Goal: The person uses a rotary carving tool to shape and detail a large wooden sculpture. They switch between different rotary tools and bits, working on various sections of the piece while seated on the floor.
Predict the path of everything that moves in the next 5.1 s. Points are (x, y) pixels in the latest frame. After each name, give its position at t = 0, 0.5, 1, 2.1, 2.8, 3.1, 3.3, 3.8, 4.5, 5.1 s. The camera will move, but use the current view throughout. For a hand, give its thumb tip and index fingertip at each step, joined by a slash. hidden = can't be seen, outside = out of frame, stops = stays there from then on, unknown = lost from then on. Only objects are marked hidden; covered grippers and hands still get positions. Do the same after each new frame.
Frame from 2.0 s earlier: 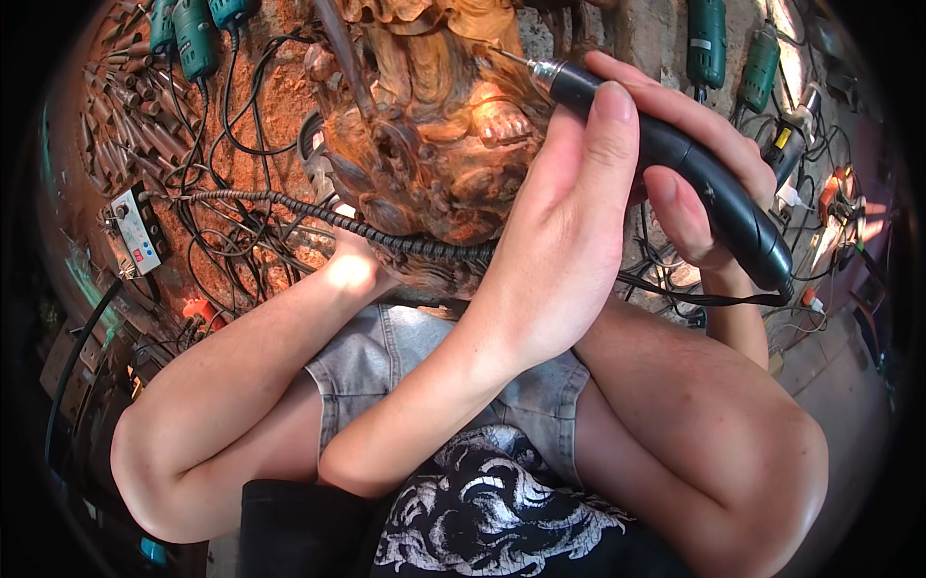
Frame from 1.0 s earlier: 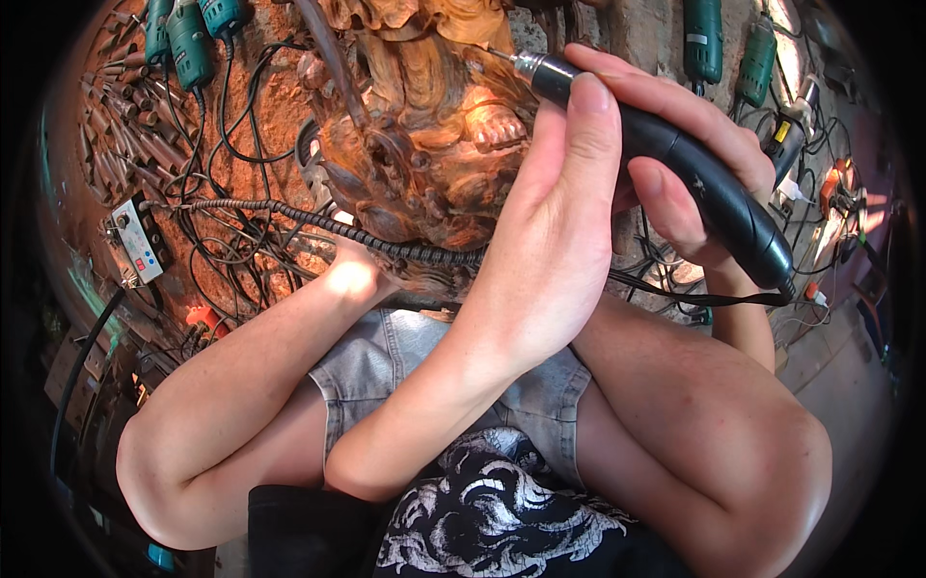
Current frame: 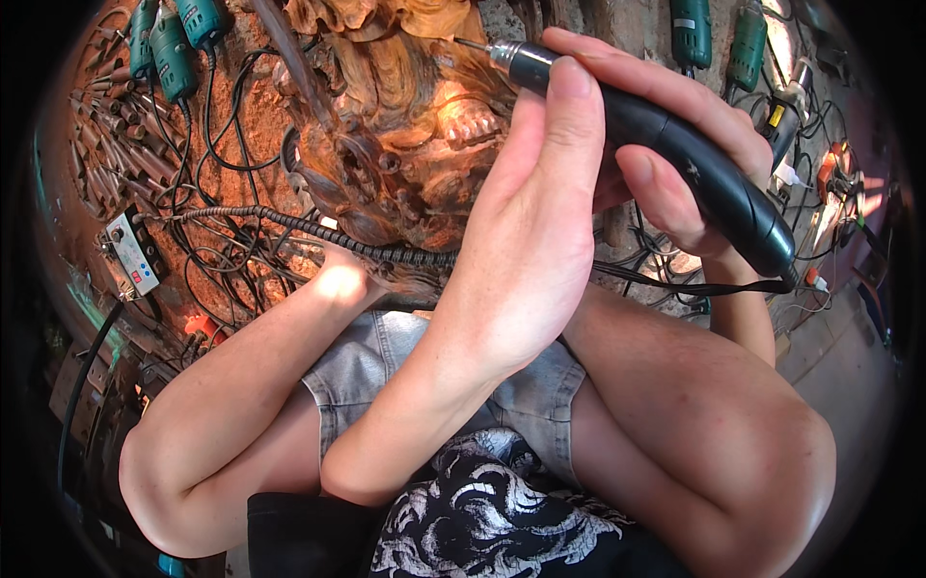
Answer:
left hand: (557, 44)/(629, 76) (555, 36)/(629, 74) (562, 42)/(625, 74) (535, 39)/(619, 67) (535, 44)/(614, 67) (548, 43)/(631, 73) (544, 29)/(623, 68) (542, 45)/(626, 76) stops
right hand: (620, 168)/(577, 45) (628, 154)/(572, 45) (627, 170)/(575, 45) (603, 158)/(561, 46) (607, 162)/(560, 48) (622, 166)/(571, 48) (612, 169)/(567, 48) (612, 167)/(565, 50) (623, 163)/(573, 54) (620, 166)/(573, 54)

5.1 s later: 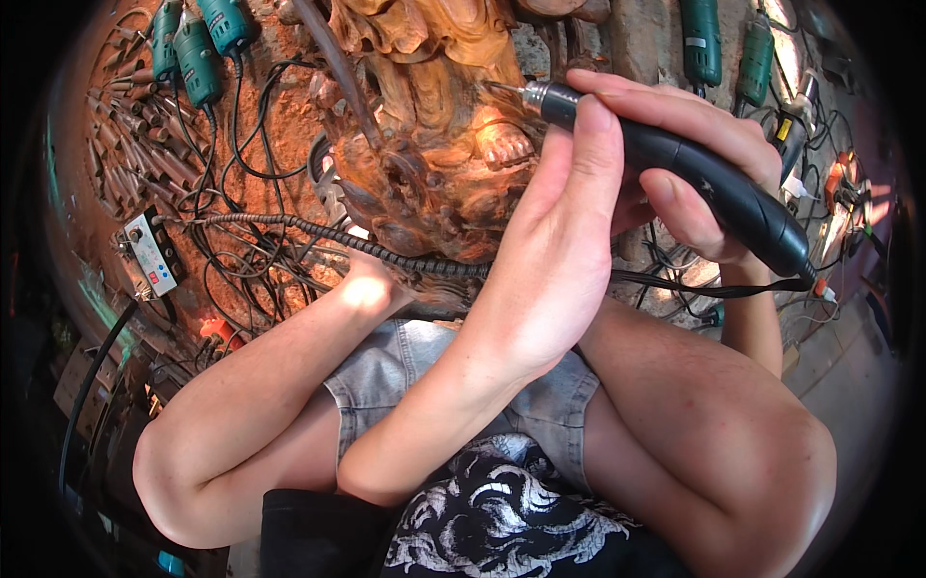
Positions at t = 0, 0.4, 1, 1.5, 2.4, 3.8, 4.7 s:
black pen-style rotary carving handpiece: (683, 158) (685, 159) (679, 154) (677, 155) (684, 168) (691, 136) (698, 141)
left hand: (576, 83)/(642, 106) (578, 85)/(638, 102) (578, 83)/(636, 100) (574, 85)/(634, 98) (590, 101)/(647, 115) (598, 79)/(651, 85) (603, 89)/(663, 95)
right hand: (638, 188)/(596, 83) (647, 191)/(599, 83) (643, 185)/(597, 81) (640, 192)/(597, 83) (646, 212)/(605, 95) (680, 207)/(606, 84) (689, 208)/(611, 97)

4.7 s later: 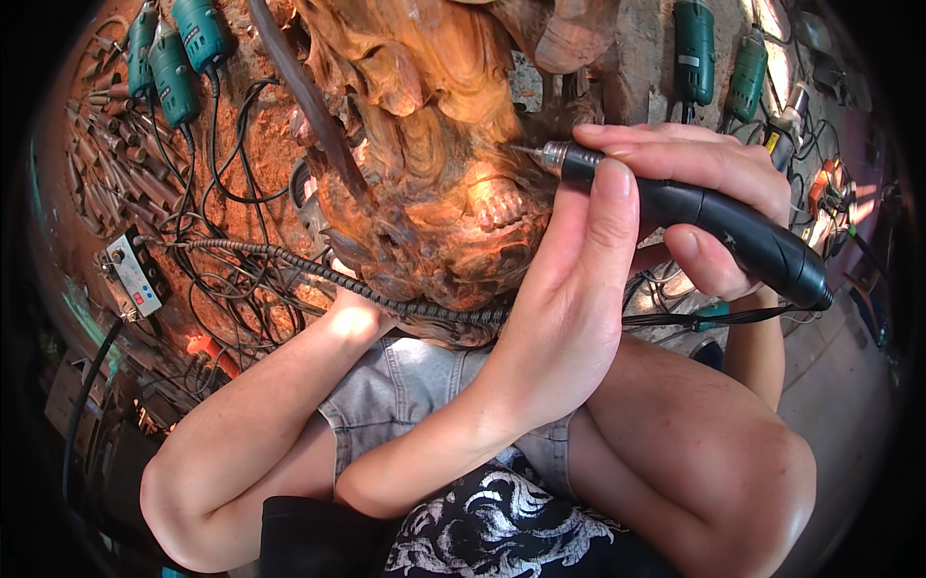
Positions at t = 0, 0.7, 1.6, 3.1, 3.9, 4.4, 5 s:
black pen-style rotary carving handpiece: (694, 207) (681, 191) (689, 198) (691, 181) (692, 222) (712, 466) (500, 411)
left hand: (605, 154)/(661, 144) (586, 138)/(640, 126) (592, 152)/(651, 141) (595, 136)/(652, 131) (625, 167)/(673, 158) (704, 418)/(733, 351) (495, 288)/(572, 281)
right hand: (678, 278)/(610, 151) (670, 271)/(598, 135) (683, 275)/(600, 143) (685, 253)/(603, 133) (699, 312)/(635, 167) (629, 518)/(711, 379) (486, 345)/(505, 274)

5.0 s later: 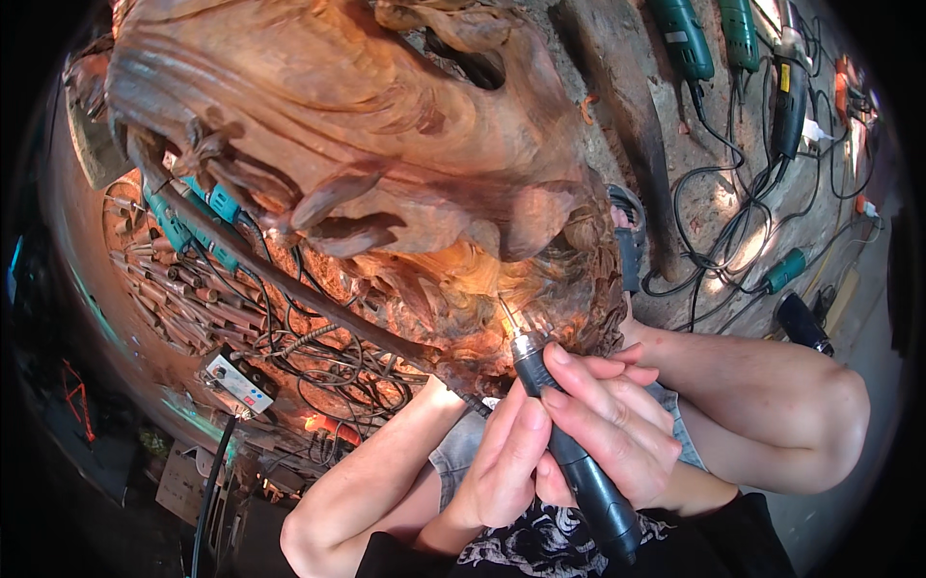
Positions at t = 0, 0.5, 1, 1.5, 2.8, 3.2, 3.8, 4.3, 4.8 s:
black pen-style rotary carving handpiece: (573, 455) (580, 453) (582, 453) (586, 453) (226, 411) stops
green corded rotary grinder: (739, 30) (739, 30) (739, 30) (739, 30) (739, 30) (739, 30) (739, 30) (739, 30) outside
left hand: (532, 407)/(609, 353) (534, 400)/(607, 351) (536, 400)/(613, 346) (549, 396)/(619, 348) (226, 423)/(206, 426) (297, 367)/(288, 374) (217, 349)/(211, 348) (137, 354)/(128, 346) (247, 428)/(205, 404)
right hand: (543, 427)/(540, 388) (548, 422)/(544, 383) (553, 421)/(550, 382) (558, 426)/(554, 378) (575, 418)/(547, 405) (579, 423)/(551, 410) (832, 454)/(859, 453) (769, 253)/(776, 231) (671, 11)/(709, 14)

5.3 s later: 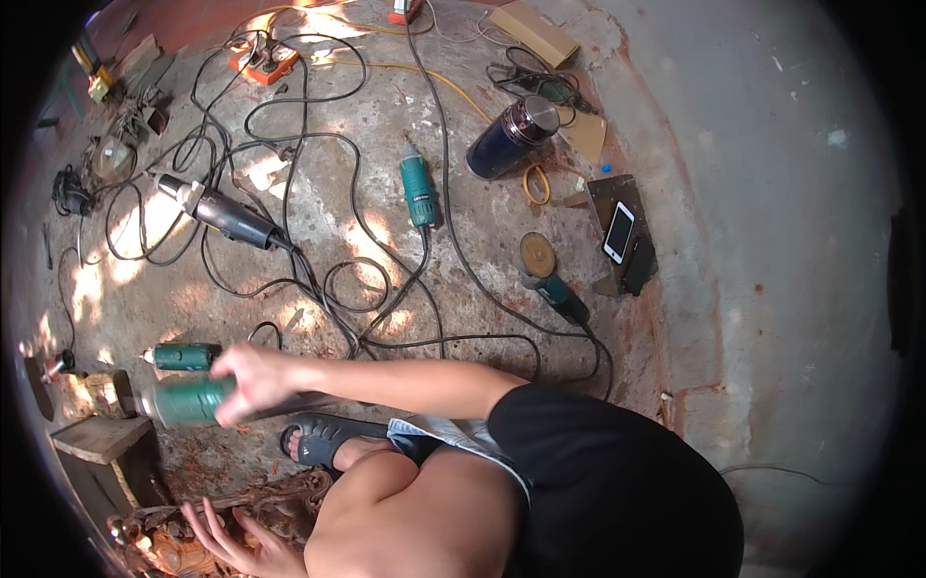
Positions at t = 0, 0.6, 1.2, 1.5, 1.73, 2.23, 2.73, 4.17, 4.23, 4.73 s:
green corded rotary grinder: (191, 400) (281, 493) (234, 495) (232, 490) (227, 486) (226, 486) (225, 482) (226, 485) (226, 485) (239, 522)
left hand: (232, 515)/(205, 501) (287, 483)/(260, 475) (233, 484)/(227, 487) (232, 482)/(226, 486) (227, 478)/(223, 480) (228, 480)/(223, 483) (227, 473)/(222, 478) (230, 480)/(219, 482) (230, 480)/(220, 482) (242, 524)/(221, 518)
right hand: (224, 420)/(216, 395) (345, 432)/(274, 422) (265, 468)/(203, 456) (259, 464)/(197, 452) (256, 468)/(192, 444) (253, 467)/(190, 440) (254, 468)/(190, 438) (257, 465)/(195, 446) (257, 464)/(195, 446) (289, 504)/(212, 463)

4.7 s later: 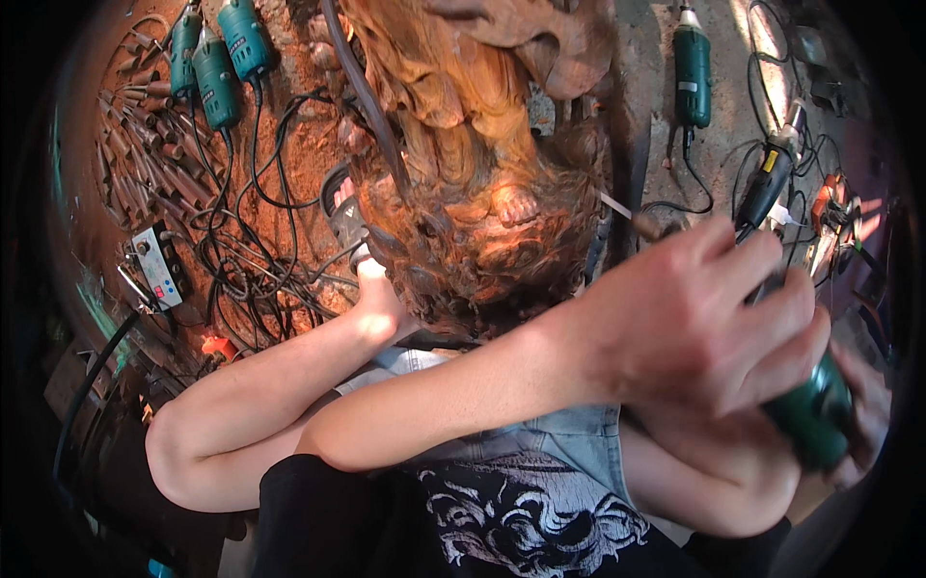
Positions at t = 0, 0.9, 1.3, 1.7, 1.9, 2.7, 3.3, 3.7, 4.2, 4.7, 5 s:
green corded rotary grinder: (796, 387) (752, 309) (724, 289) (729, 288) (724, 283) (730, 284) (668, 479) (591, 440) (595, 437) stops
left hand: (778, 356)/(798, 314) (725, 272)/(750, 239) (692, 256)/(719, 227) (699, 251)/(712, 215) (693, 256)/(709, 217) (699, 260)/(712, 217) (684, 404)/(725, 416) (615, 361)/(639, 348) (611, 361)/(642, 345) (614, 364)/(642, 348) (607, 359)/(638, 343)
right hand: (745, 408)/(804, 305) (735, 386)/(770, 287) (705, 344)/(733, 255) (706, 342)/(737, 251) (707, 338)/(734, 247) (714, 340)/(740, 249) (596, 530)/(629, 512) (518, 533)/(579, 538) (559, 532)/(596, 530) (542, 545)/(597, 527) (548, 543)/(594, 527)

